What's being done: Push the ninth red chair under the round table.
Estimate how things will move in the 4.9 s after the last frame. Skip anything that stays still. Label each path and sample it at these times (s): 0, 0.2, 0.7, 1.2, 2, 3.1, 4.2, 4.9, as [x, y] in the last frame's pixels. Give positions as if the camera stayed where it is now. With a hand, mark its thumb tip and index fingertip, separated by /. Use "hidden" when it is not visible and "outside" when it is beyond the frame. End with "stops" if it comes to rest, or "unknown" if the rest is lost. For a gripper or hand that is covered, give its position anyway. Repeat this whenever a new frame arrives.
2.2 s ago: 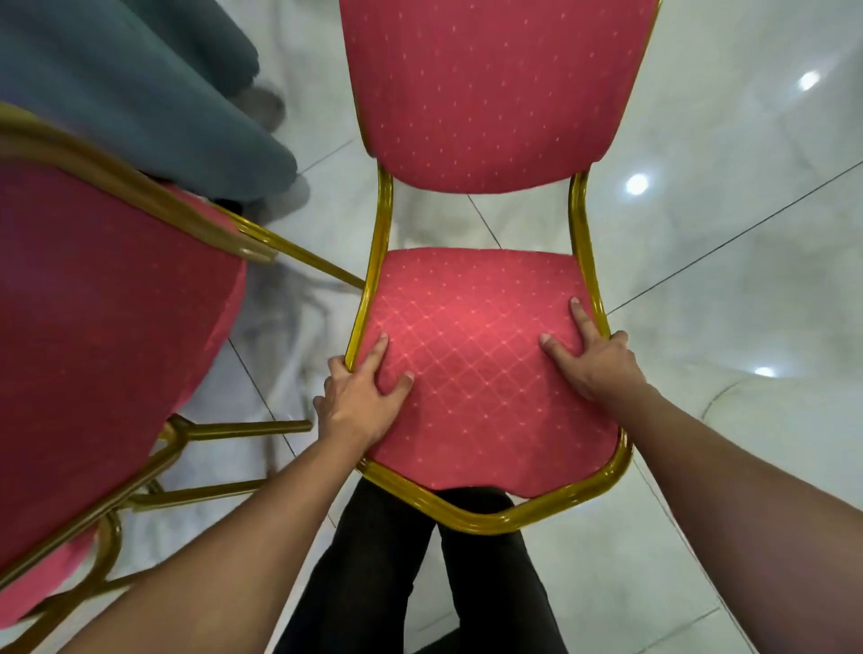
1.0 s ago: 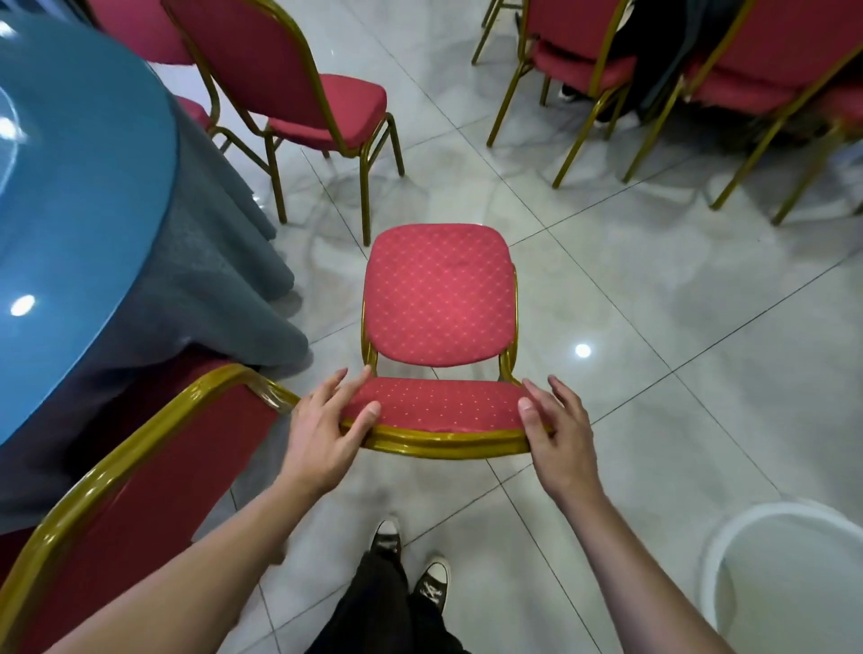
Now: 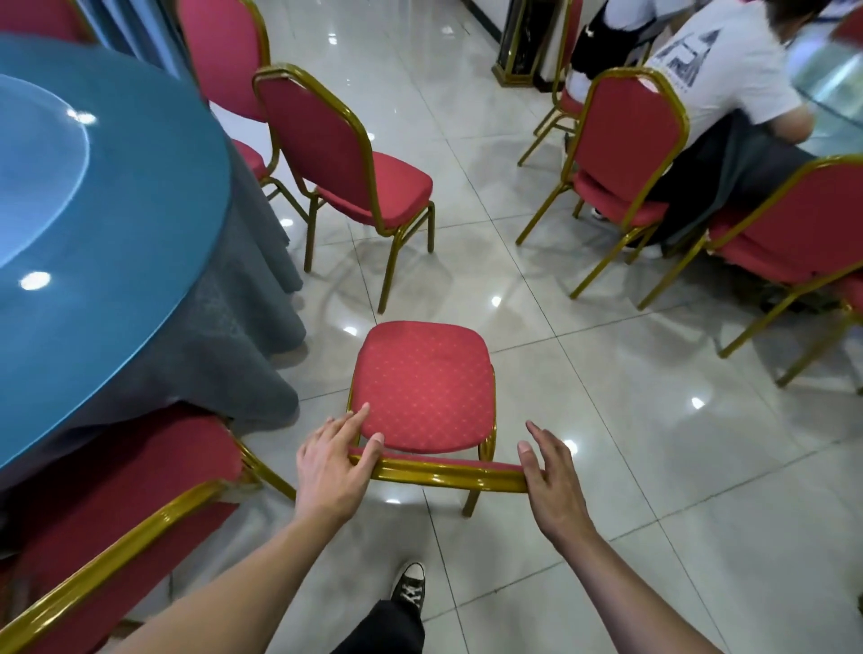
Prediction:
red padded chair with gold frame: [425, 425] [431, 415] [454, 402] [469, 383] [450, 309] [445, 241] [325, 210] [310, 209]
left hand: [377, 432]/[367, 403] [376, 431]/[365, 406] [399, 450]/[389, 437] [423, 438]/[408, 432] [468, 321]/[446, 313] [468, 264]/[441, 274] [340, 218]/[324, 230] [305, 253]/[286, 264]
right hand: [524, 446]/[527, 421] [521, 447]/[524, 421] [536, 406]/[518, 395] [530, 357]/[509, 362] [514, 250]/[501, 264] [470, 194]/[461, 221] [344, 160]/[348, 184] [329, 175]/[334, 202]

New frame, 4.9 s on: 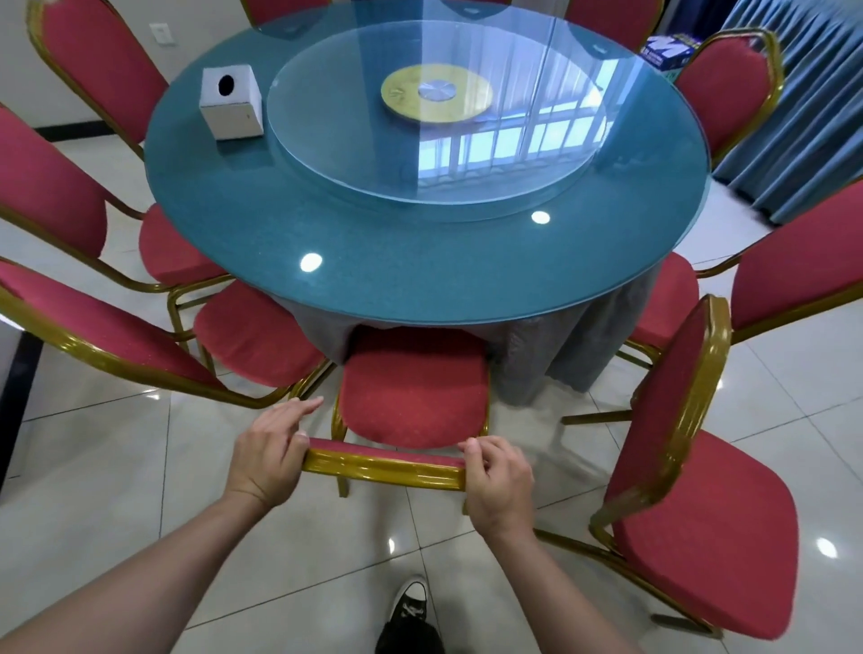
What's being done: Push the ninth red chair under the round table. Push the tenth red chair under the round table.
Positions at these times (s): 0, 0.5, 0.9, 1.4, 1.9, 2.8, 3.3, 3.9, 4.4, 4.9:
red padded chair with gold frame: [685, 499] [685, 499] [685, 499] [685, 499] [672, 490] [642, 491] [639, 495] [619, 507] [614, 515] [646, 524]
left hand: [299, 427]/[317, 404] [308, 427]/[326, 426] [331, 418]/[336, 431] [464, 373]/[478, 373] [767, 384]/[793, 358] [761, 331]/[748, 343] [725, 341]/[726, 359] [650, 414]/[658, 442] [654, 525]/[650, 542] [830, 642]/[775, 626]
right hand: [473, 440]/[457, 452] [470, 441]/[464, 467] [479, 448]/[474, 449] [650, 450]/[644, 421] [754, 463]/[801, 440] [671, 414]/[720, 393] [671, 457]/[715, 420] [697, 629]/[716, 551] outside outside

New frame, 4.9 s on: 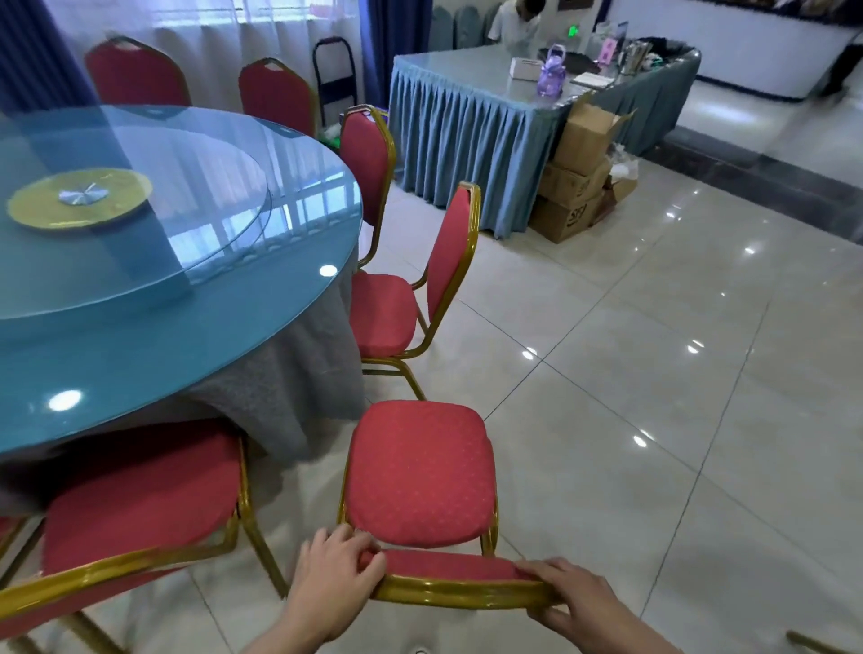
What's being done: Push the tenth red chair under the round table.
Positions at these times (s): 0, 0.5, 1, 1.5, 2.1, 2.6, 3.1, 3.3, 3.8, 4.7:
red padded chair with gold frame: [425, 510] [444, 502] [466, 519] [443, 492] [397, 437] [384, 415] [381, 406] [377, 394] [369, 376] [369, 379]
left hand: [382, 550]/[378, 557] [394, 542]/[393, 526] [453, 605]/[452, 583] [452, 550]/[441, 539] [404, 460]/[397, 459] [367, 436]/[372, 438] [360, 435]/[363, 432] [370, 407]/[375, 407] [357, 373]/[358, 375] [359, 385]/[336, 385]
right hand: [523, 613]/[502, 569] [554, 542]/[540, 509] [586, 515]/[571, 488] [543, 437]/[521, 422] [486, 375]/[468, 377] [462, 359]/[450, 371] [462, 348]/[451, 364] [452, 331]/[444, 344] [433, 303]/[426, 318] [423, 309]/[408, 313]

